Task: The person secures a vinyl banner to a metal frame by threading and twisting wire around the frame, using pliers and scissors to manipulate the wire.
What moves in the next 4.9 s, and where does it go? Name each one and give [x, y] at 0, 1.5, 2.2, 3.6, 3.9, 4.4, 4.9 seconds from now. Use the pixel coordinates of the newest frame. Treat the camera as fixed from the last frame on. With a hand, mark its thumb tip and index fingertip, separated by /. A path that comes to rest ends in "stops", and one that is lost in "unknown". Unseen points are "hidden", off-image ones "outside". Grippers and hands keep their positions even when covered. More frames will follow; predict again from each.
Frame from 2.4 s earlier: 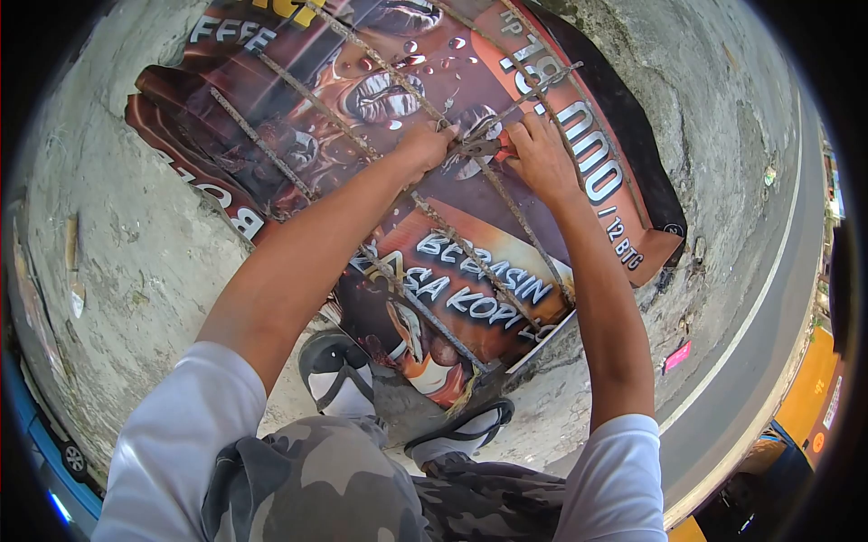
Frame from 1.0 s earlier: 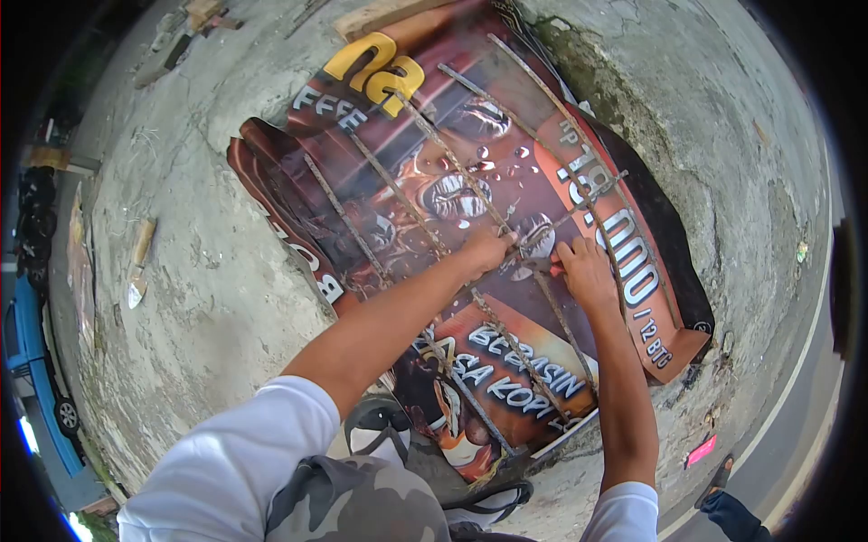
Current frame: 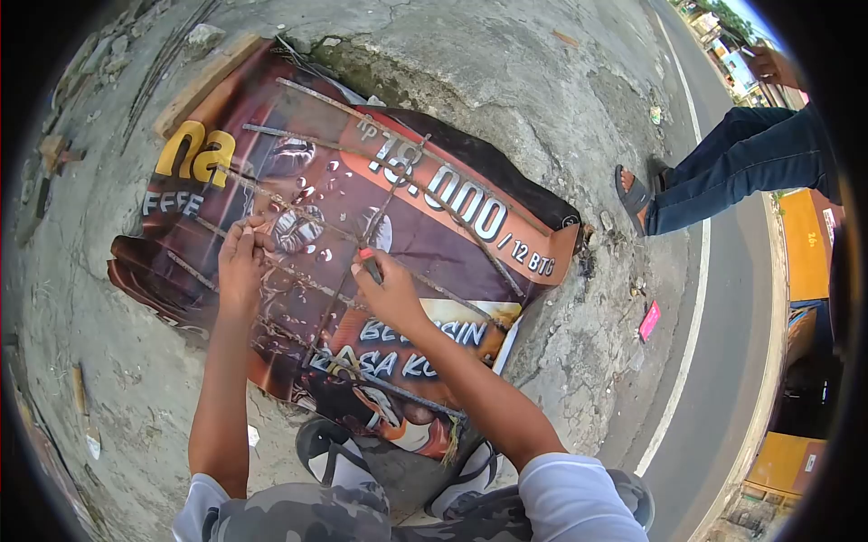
red-handled pliers: [366, 256] [502, 247] [552, 241] [503, 175] [521, 131] [495, 127] [507, 138]
piece of thin tie wire: hidden [332, 356] [297, 329] [270, 307] [284, 304] [299, 295] [316, 312]
left hand: [246, 227]/[261, 219] [318, 348]/[324, 352] [285, 316]/[294, 321] [255, 299]/[261, 298] [261, 294]/[266, 296] [275, 306]/[272, 311] [322, 335]/[324, 338]
right hand: [356, 266]/[360, 262] [491, 257]/[499, 260] [541, 249]/[545, 257] [495, 191]/[502, 192] [508, 139]/[529, 133] [467, 147]/[476, 133] [347, 290]/[338, 289]

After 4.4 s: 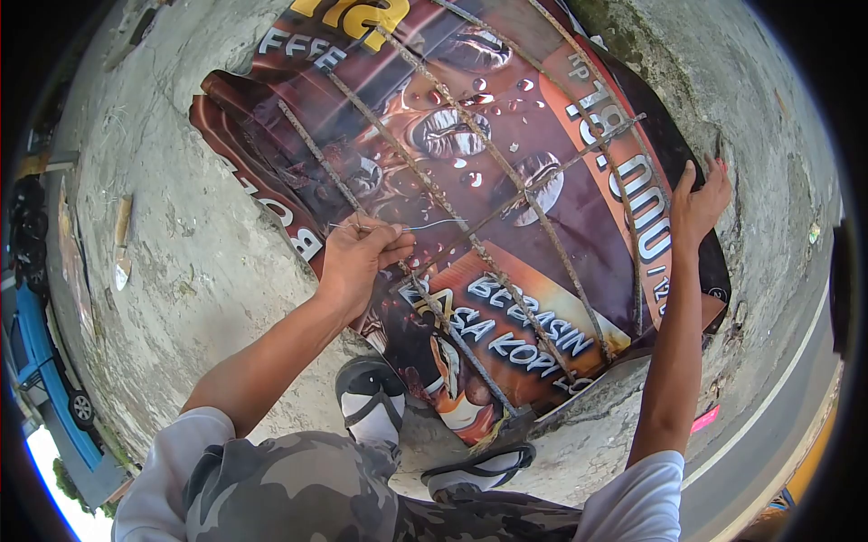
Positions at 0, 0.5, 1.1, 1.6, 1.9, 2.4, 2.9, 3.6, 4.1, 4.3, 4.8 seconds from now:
red-handled pliers: [717, 159] [722, 178] [722, 178] [722, 178] [722, 178] [722, 178] [722, 178] [722, 178] [720, 166] [741, 172] [501, 237]
piece of thin tie wire: [431, 224] [443, 253] [432, 245] [422, 267] [428, 293] [432, 287] [441, 286] [456, 285] [411, 210] [388, 177] [362, 174]
left hand: [394, 224]/[388, 227] [438, 287]/[437, 289] [410, 257]/[415, 264] [409, 270]/[414, 283] [413, 297]/[419, 307] [391, 283]/[421, 289] [420, 293]/[429, 295] [424, 294]/[425, 302] [379, 231]/[394, 252] [352, 209]/[374, 227] [314, 209]/[347, 233]
right hand: [692, 165]/[707, 156] [492, 246]/[482, 238] [457, 240]/[454, 237] [460, 269]/[437, 263] [464, 288]/[440, 284] [477, 282]/[456, 278] [473, 294]/[459, 282] [512, 248]/[511, 224] [715, 188]/[728, 176] [734, 174]/[735, 178] [501, 297]/[477, 259]

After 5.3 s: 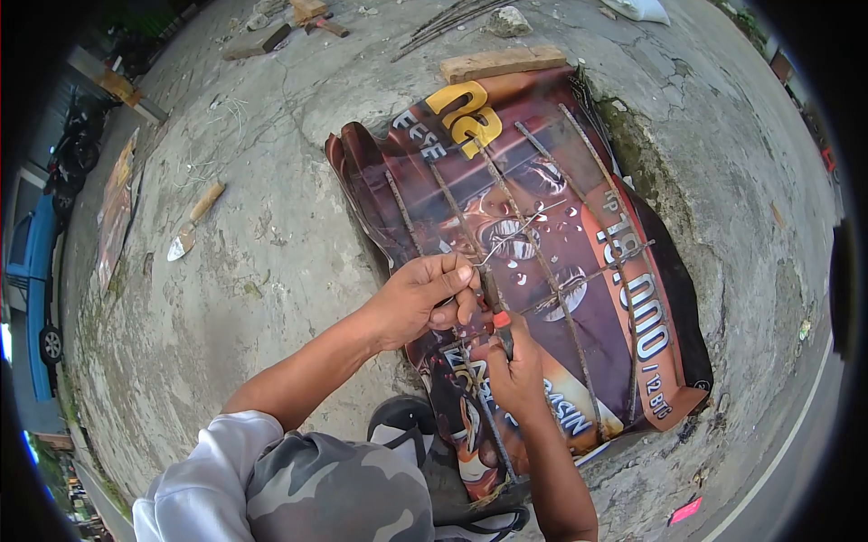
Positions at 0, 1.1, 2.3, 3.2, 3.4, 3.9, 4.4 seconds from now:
red-handled pliers: [498, 312] [502, 298] [709, 511] [567, 469] [588, 432] [739, 249] [717, 261]
piece of thin tie wire: [499, 245] [492, 244] [753, 474] [534, 449] [507, 409] [514, 364] [501, 337]
left hand: [466, 267]/[472, 286] [475, 258]/[482, 279] [751, 491]/[736, 502] [515, 468]/[510, 458] [488, 419]/[490, 421] [509, 374]/[511, 373] [496, 354]/[495, 348]
right hand: [497, 347]/[491, 312] [489, 319]/[494, 301] outside [574, 487]/[571, 459] [592, 446]/[578, 436] [729, 249]/[738, 254] [709, 259]/[727, 251]

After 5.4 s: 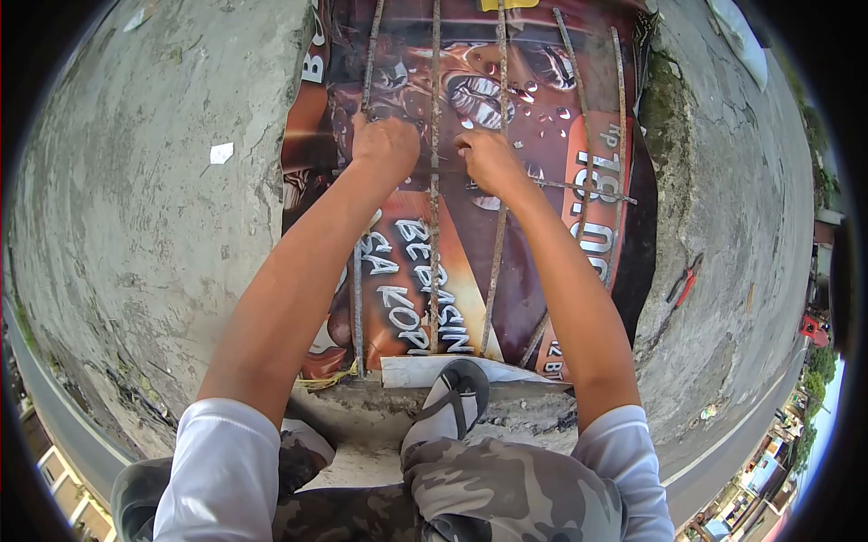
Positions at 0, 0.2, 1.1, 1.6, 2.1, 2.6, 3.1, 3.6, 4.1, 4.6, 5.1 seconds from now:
piece of thin tie wire: [435, 140] [434, 149] [445, 165] [445, 164] [443, 168] [446, 163] [445, 168] [437, 170] [432, 173] stops
left hand: [398, 149]/[398, 152] [403, 159]/[402, 159] [434, 168]/[423, 180] stops
right hand: [465, 150]/[460, 142] [454, 159]/[452, 152] [470, 159]/[463, 161] [472, 162]/[465, 164] [473, 164]/[464, 163] [475, 163]/[467, 162] [471, 167]/[468, 166] [448, 168]/[449, 172] [426, 200]/[432, 178] [434, 199]/[442, 192] [421, 184]/[423, 191]

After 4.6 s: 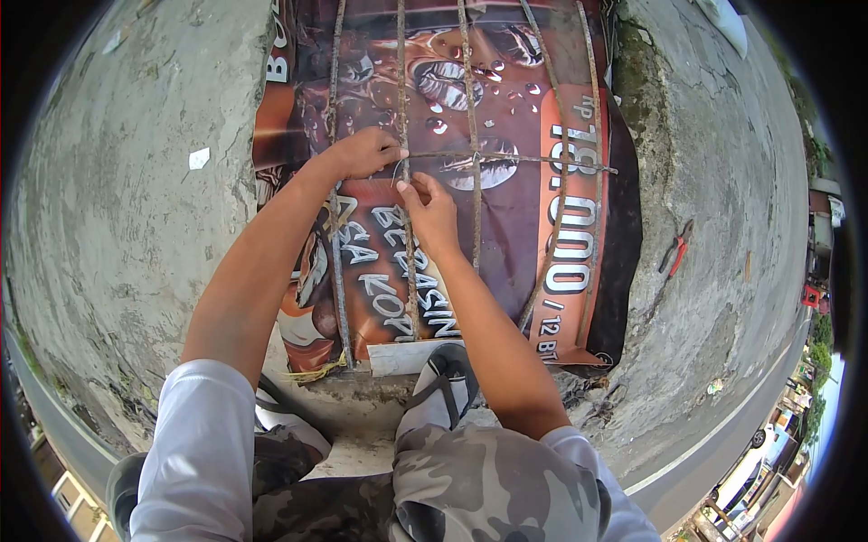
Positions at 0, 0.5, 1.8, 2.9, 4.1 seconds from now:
piece of thin tie wire: [400, 169] [402, 165] [403, 152] [411, 141] [386, 168]
left hand: [407, 155]/[388, 161] [405, 154]/[392, 162] [416, 136]/[403, 149] [406, 136]/[390, 145] [406, 135]/[388, 143]
right hand: [405, 183]/[415, 176] [393, 171]/[396, 178] [400, 159]/[413, 164] [420, 134]/[431, 143] [377, 187]/[387, 187]

